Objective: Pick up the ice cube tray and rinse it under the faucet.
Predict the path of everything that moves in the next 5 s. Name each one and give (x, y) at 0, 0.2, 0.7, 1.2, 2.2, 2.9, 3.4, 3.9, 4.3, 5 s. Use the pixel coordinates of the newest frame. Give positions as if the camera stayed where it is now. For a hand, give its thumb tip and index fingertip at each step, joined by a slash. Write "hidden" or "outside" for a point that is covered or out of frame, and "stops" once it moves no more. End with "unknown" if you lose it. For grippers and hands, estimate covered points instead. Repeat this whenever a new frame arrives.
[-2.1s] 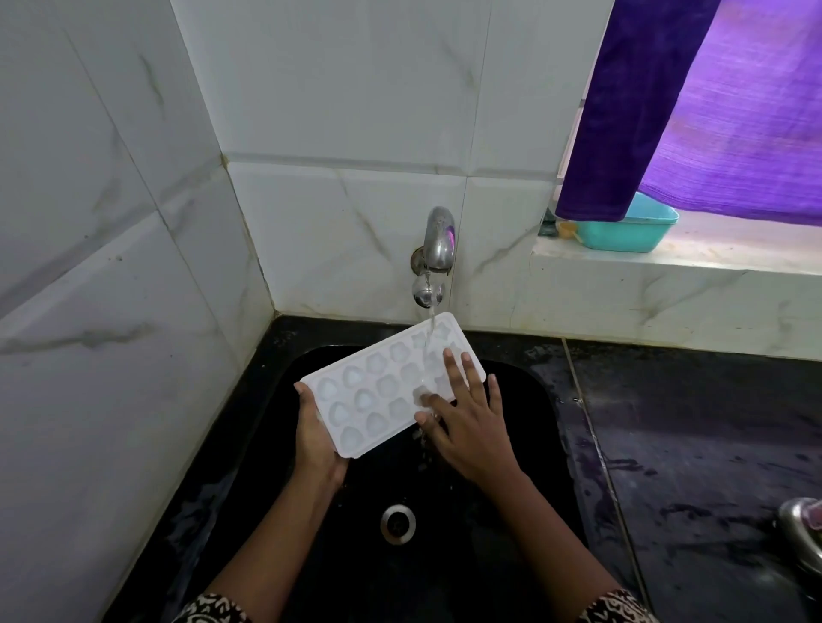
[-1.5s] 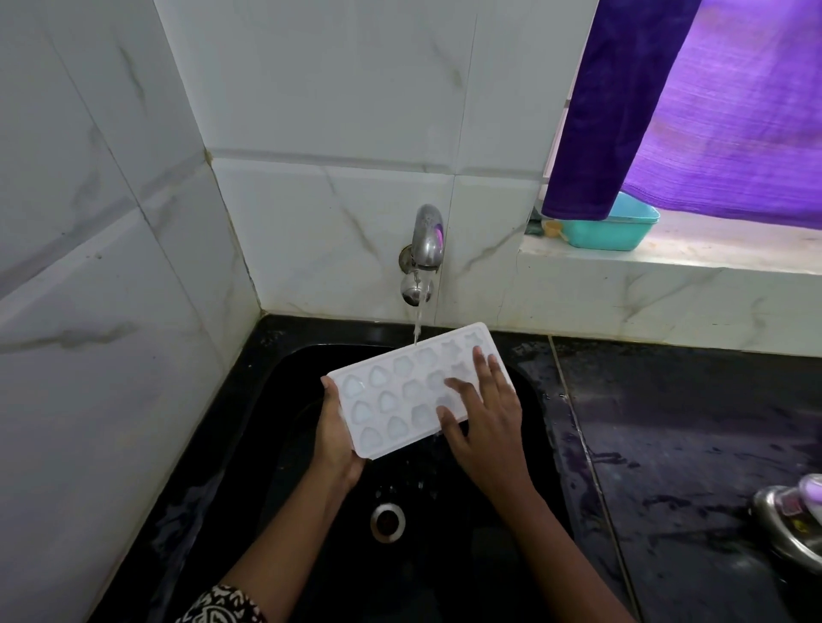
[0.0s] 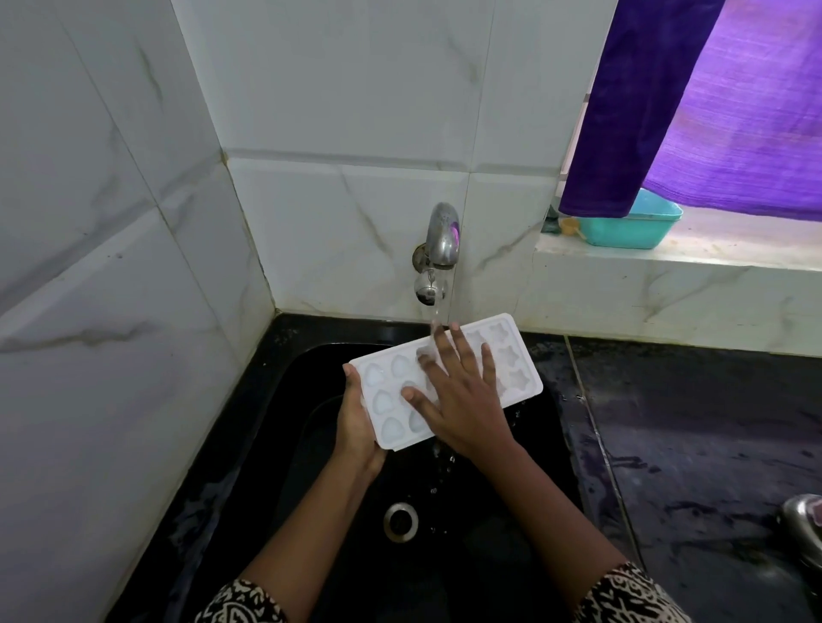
white ice cube tray: (444, 380) (448, 381) (450, 384) (442, 384) (439, 368) (437, 364) (437, 364) (434, 368) (434, 368) (424, 354)
left hand: (347, 364)/(404, 363) (351, 365)/(408, 363) (352, 360)/(410, 360) (343, 360)/(402, 361) (344, 351)/(398, 350) (342, 349)/(396, 348) (342, 350)/(396, 349) (341, 351)/(395, 350) (343, 354)/(398, 353) (329, 350)/(381, 345)
right hand: (408, 380)/(419, 355) (416, 366)/(426, 355) (426, 365)/(432, 353) (416, 376)/(420, 356) (423, 379)/(432, 369) (404, 389)/(420, 365) (406, 380)/(422, 362) (416, 377)/(425, 365) (403, 392)/(419, 367) (413, 404)/(425, 380)

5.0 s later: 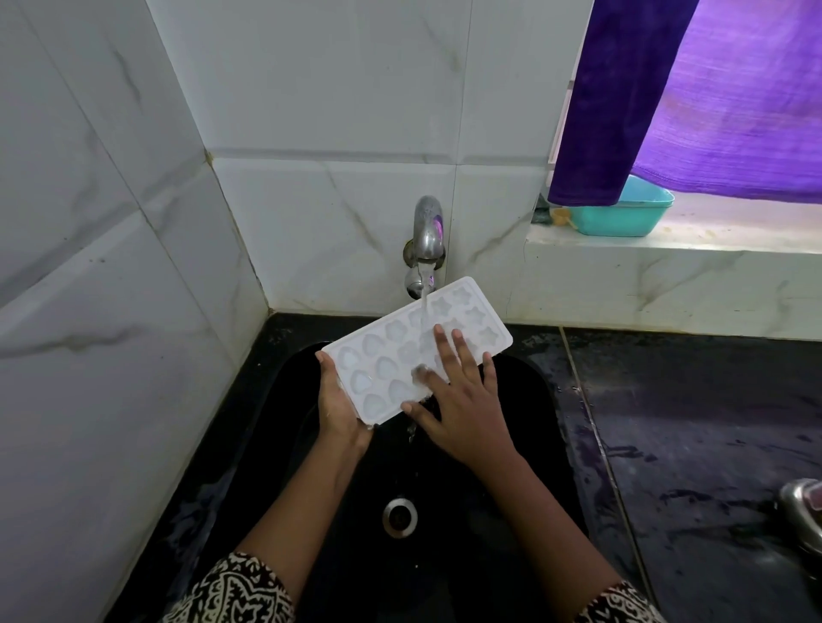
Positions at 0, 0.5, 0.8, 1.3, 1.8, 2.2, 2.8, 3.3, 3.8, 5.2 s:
white ice cube tray: (416, 349) (416, 352) (418, 353) (416, 357) (418, 363) (421, 358) (426, 372) (457, 371) (466, 381) (461, 384)
left hand: (320, 349)/(373, 341) (322, 348)/(376, 342) (326, 349)/(378, 344) (326, 352)/(377, 347) (326, 358)/(378, 352) (330, 354)/(380, 350) (334, 365)/(384, 358) (362, 354)/(417, 356) (374, 355)/(430, 359) (368, 354)/(427, 357)
right hand: (404, 400)/(417, 375) (404, 390)/(418, 379) (406, 394)/(419, 378) (413, 391)/(421, 381) (410, 407)/(421, 385) (411, 396)/(423, 382) (438, 394)/(442, 386) (393, 377)/(408, 366) (407, 373)/(420, 363) (399, 388)/(407, 364)

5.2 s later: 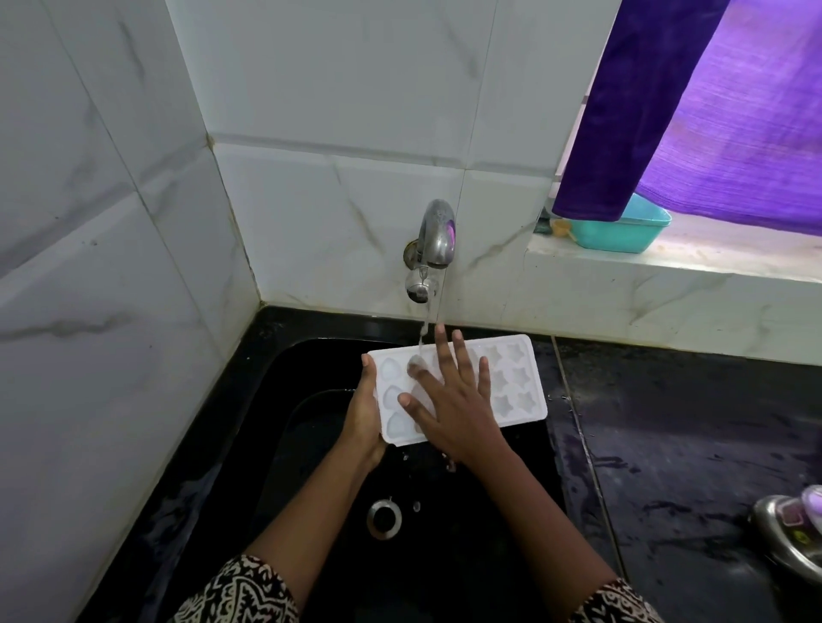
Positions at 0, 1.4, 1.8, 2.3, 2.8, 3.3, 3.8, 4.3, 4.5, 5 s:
white ice cube tray: (457, 389) (454, 370) (450, 367) (453, 365) (449, 355) (450, 368) (449, 369) (441, 355) stops
left hand: (366, 355)/(424, 361) (358, 346)/(412, 351) (358, 345)/(410, 351) (359, 335)/(411, 344) (356, 331)/(409, 337) (355, 338)/(412, 347) (356, 347)/(410, 351) (351, 338)/(404, 340) (350, 337)/(404, 339) (343, 340)/(396, 339)
right hand: (397, 391)/(405, 367) (407, 390)/(415, 384) (406, 387)/(413, 373) (410, 390)/(415, 368) (397, 393)/(406, 359) (413, 386)/(412, 370) (419, 415)/(423, 388) (399, 416)/(412, 392) (396, 414)/(411, 392) (412, 410)/(418, 389)

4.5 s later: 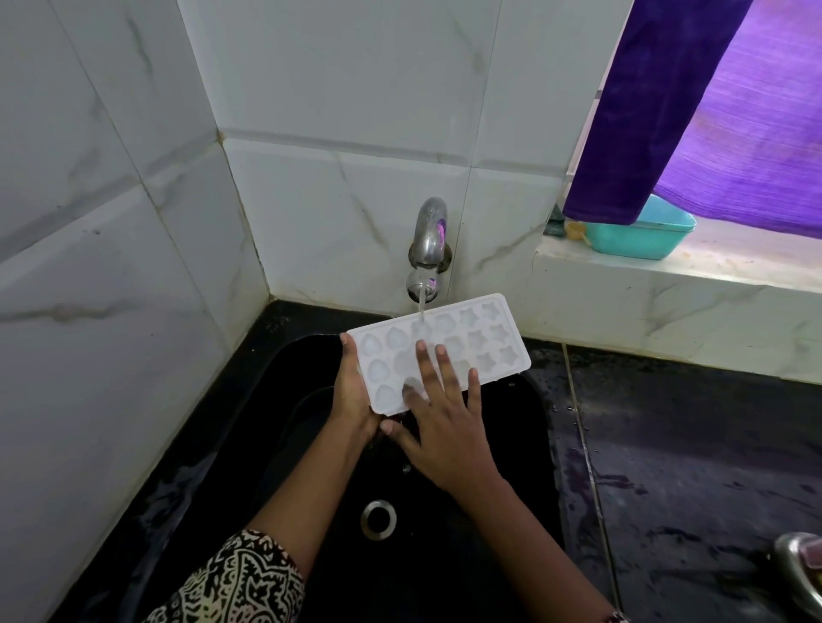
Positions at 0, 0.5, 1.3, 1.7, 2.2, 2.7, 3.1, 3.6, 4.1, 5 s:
white ice cube tray: (438, 355) (433, 357) (431, 357) (434, 363) (427, 366) (434, 364) (438, 364) (440, 373) (438, 363) (490, 392)
left hand: (346, 334)/(402, 340) (339, 337)/(394, 339) (339, 341)/(395, 345) (341, 343)/(397, 347) (334, 349)/(389, 349) (340, 344)/(395, 348) (343, 343)/(401, 349) (349, 355)/(403, 358) (346, 343)/(403, 349) (394, 341)/(447, 353)
right hand: (383, 415)/(404, 394) (401, 412)/(411, 391) (385, 415)/(399, 396) (381, 419)/(397, 401) (394, 418)/(397, 394) (392, 419)/(400, 402) (396, 414)/(405, 408) (395, 416)/(411, 416) (387, 411)/(401, 402) (405, 375)/(413, 367)

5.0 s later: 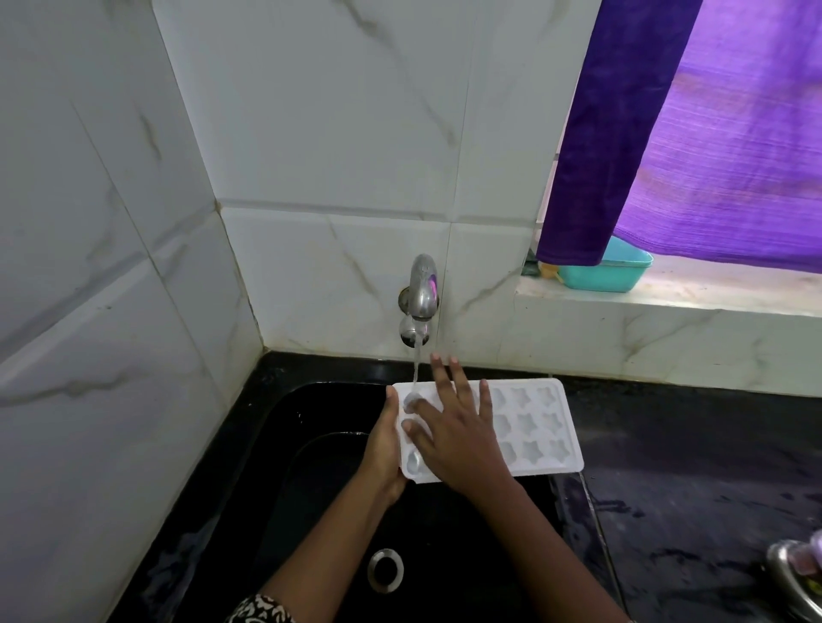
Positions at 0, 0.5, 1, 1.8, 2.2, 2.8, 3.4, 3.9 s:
white ice cube tray: (487, 429) (479, 420) (477, 426) (479, 422) (479, 428) (488, 428) (481, 418) (475, 397)
left hand: (392, 386)/(443, 394) (388, 380)/(434, 388) (389, 383)/(435, 393) (389, 377)/(432, 388) (389, 381)/(442, 391) (397, 387)/(450, 400) (387, 384)/(443, 392) (384, 369)/(438, 374)
right hand: (406, 419)/(413, 410) (389, 418)/(398, 399) (408, 420)/(396, 405) (409, 423)/(399, 406) (411, 408)/(410, 407) (421, 414)/(419, 411) (422, 430)/(418, 410) (418, 431)/(409, 417)

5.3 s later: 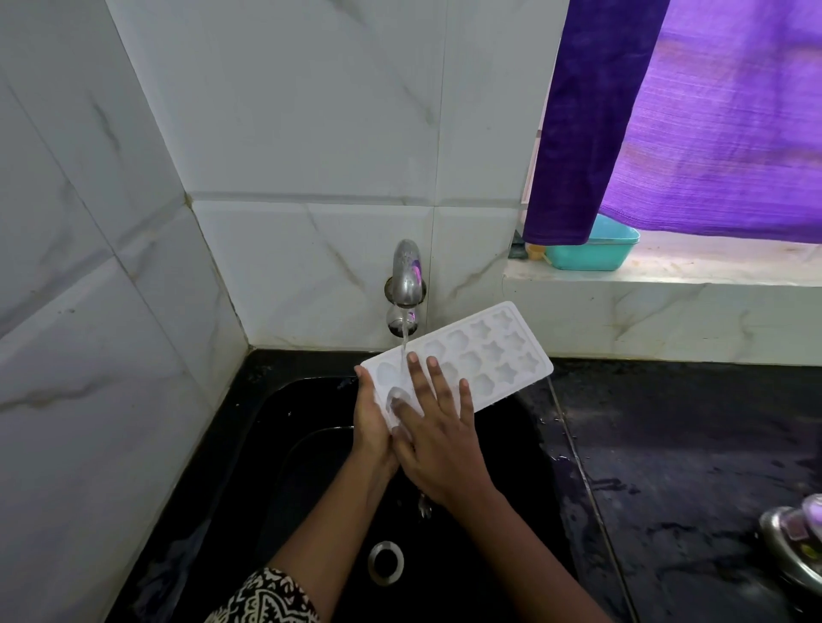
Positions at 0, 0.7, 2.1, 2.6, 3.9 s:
white ice cube tray: (456, 369) (455, 373) (430, 359) (426, 363) (428, 354)
left hand: (362, 364)/(417, 363) (363, 372)/(416, 368) (342, 366)/(397, 359) stops
right hand: (400, 426)/(392, 405) (406, 421)/(400, 414) (395, 430)/(395, 422) (389, 439)/(385, 422) (376, 441)/(388, 408)

